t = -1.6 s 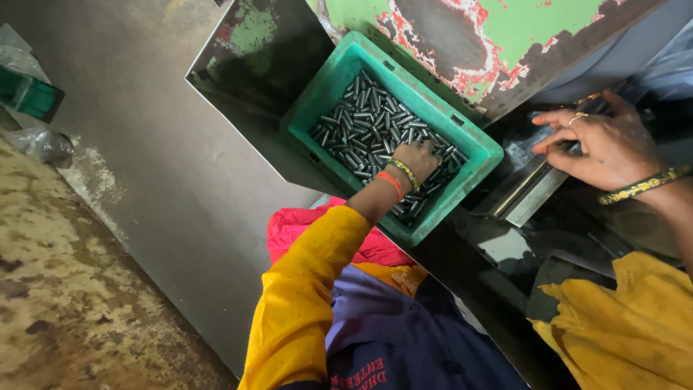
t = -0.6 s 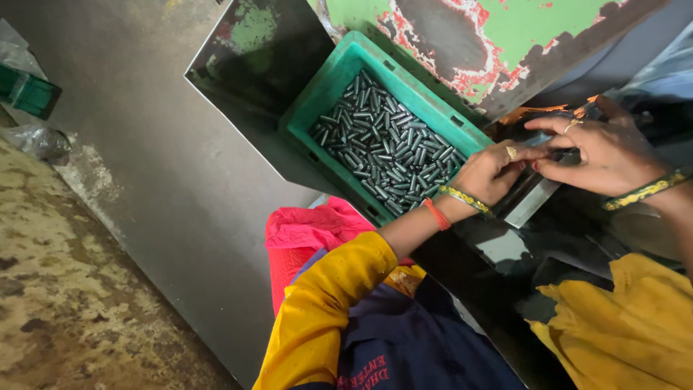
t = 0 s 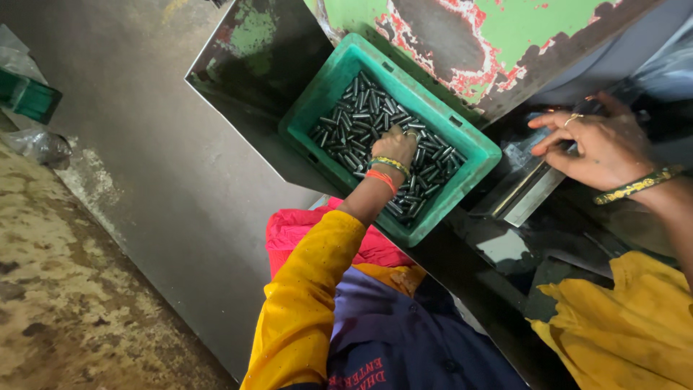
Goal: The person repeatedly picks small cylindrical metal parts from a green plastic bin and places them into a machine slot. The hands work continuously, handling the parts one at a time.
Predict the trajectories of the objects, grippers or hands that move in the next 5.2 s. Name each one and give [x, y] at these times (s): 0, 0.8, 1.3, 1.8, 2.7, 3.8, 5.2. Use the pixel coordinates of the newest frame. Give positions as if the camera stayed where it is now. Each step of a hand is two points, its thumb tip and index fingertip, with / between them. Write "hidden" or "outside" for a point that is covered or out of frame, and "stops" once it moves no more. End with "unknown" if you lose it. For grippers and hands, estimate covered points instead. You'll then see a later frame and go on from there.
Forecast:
left hand: [404, 141]/[405, 138] [525, 176]/[533, 162] [392, 137]/[392, 139] [417, 148]/[418, 143] [403, 132]/[405, 130] [528, 176]/[539, 165] [521, 191]/[527, 174]
right hand: [548, 158]/[543, 155] [536, 162]/[525, 131] [547, 163]/[536, 158] [553, 157]/[537, 152] [543, 168]/[531, 155] [542, 165]/[533, 146] [539, 174]/[533, 149]

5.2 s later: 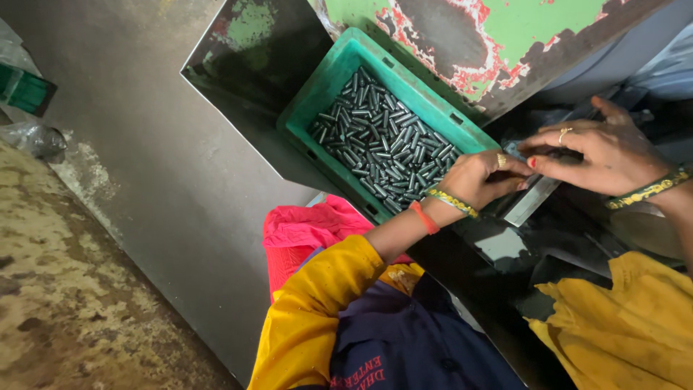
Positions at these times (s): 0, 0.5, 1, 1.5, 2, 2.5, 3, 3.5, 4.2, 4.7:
left hand: [522, 187]/[529, 170] [428, 133]/[433, 122] [416, 141]/[409, 123] [526, 184]/[532, 168] [446, 143]/[461, 116] [407, 161]/[407, 151] [532, 185]/[526, 171] [487, 160]/[489, 146] [455, 151]/[452, 140] [523, 181]/[535, 164]
right hand: [541, 169]/[534, 144] [537, 178]/[531, 163] [545, 169]/[531, 158] [552, 153]/[535, 144] [540, 175]/[525, 141] [551, 169]/[531, 140] [554, 159]/[536, 142] [544, 171]/[525, 141] [549, 161]/[532, 138] [542, 173]/[524, 140]

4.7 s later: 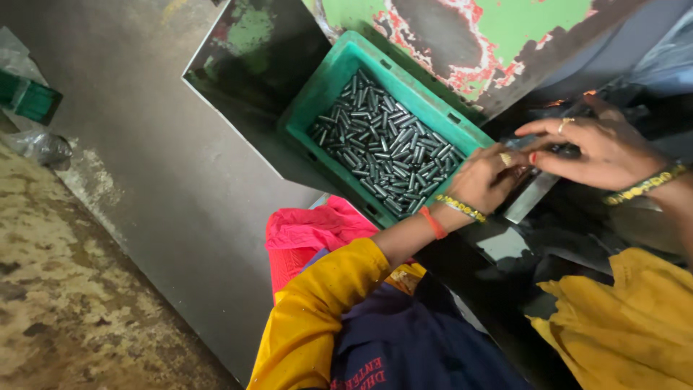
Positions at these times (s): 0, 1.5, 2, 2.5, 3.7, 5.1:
left hand: [521, 172]/[533, 156] [525, 166]/[535, 150] [410, 143]/[414, 138] [470, 163]/[469, 145] [417, 135]/[419, 133] [426, 145]/[432, 138]

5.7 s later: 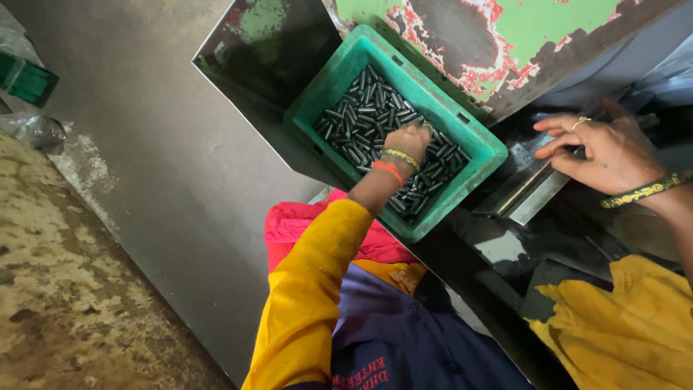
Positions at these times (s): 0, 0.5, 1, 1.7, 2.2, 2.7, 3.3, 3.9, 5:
left hand: [420, 139]/[425, 130] [540, 179]/[534, 165] [458, 137]/[462, 129] [416, 145]/[414, 134] [536, 175]/[541, 161] [433, 140]/[443, 129] [428, 143]/[432, 138] [533, 164]/[550, 151] [505, 160]/[505, 149]
right hand: [554, 161]/[544, 151] [558, 146]/[543, 121] [547, 165]/[539, 131] [561, 150]/[549, 127] [560, 142]/[547, 122] [553, 164]/[539, 144] [559, 156]/[545, 140] [548, 162]/[539, 140] [559, 153]/[546, 134]

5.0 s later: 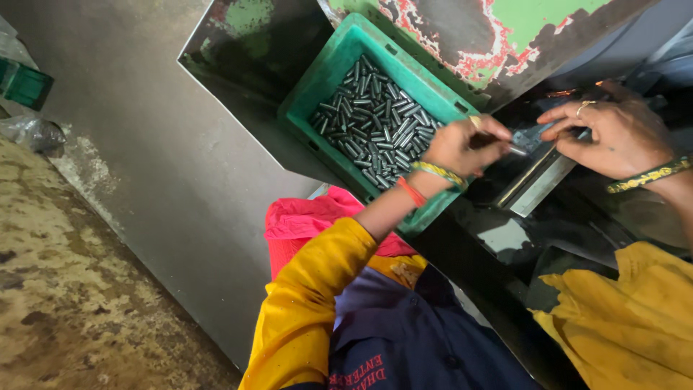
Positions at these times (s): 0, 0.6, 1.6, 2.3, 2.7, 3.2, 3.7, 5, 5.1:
small steel cylindrical pin: hidden hidden hidden hidden hidden hidden hidden [535, 145] [548, 156]
left hand: [504, 152]/[504, 140] [542, 161]/[544, 143] [418, 146]/[419, 141] [533, 166]/[533, 159] [564, 164]/[555, 154] [539, 170]/[542, 159] [513, 133]/[543, 116] [519, 152]/[532, 137] [534, 162]/[543, 148]
right hand: [559, 143]/[546, 124] [550, 152]/[538, 124] [568, 140]/[549, 129] [572, 128]/[550, 125] [569, 131]/[554, 121] [595, 105]/[566, 93] [596, 102]/[569, 93] [673, 103]/[632, 80] [675, 98]/[637, 73]

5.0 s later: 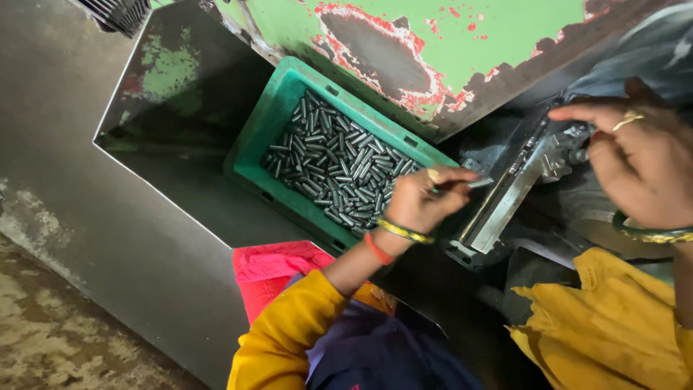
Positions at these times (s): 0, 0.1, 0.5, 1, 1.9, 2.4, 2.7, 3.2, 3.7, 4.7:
small steel cylindrical pin: [480, 183] [494, 192] hidden hidden hidden hidden hidden hidden hidden hidden
small steel cylindrical pin: hidden hidden hidden hidden hidden [483, 204] [502, 201] hidden hidden hidden
left hand: [466, 191]/[475, 176] [482, 199]/[489, 184] [483, 192]/[493, 174] [492, 185]/[491, 164] [394, 187]/[398, 185] [469, 215]/[470, 197] [487, 210]/[493, 196] [397, 208]/[399, 183] [366, 208]/[368, 200] [353, 181]/[357, 175]
right hand: [601, 136]/[561, 114] [601, 134]/[562, 111] [517, 171]/[506, 138] [499, 189]/[495, 172] [513, 171]/[497, 164] [513, 158]/[494, 153] [516, 153]/[497, 146] [504, 168]/[489, 156] [506, 151]/[492, 140] [476, 139]/[482, 132]

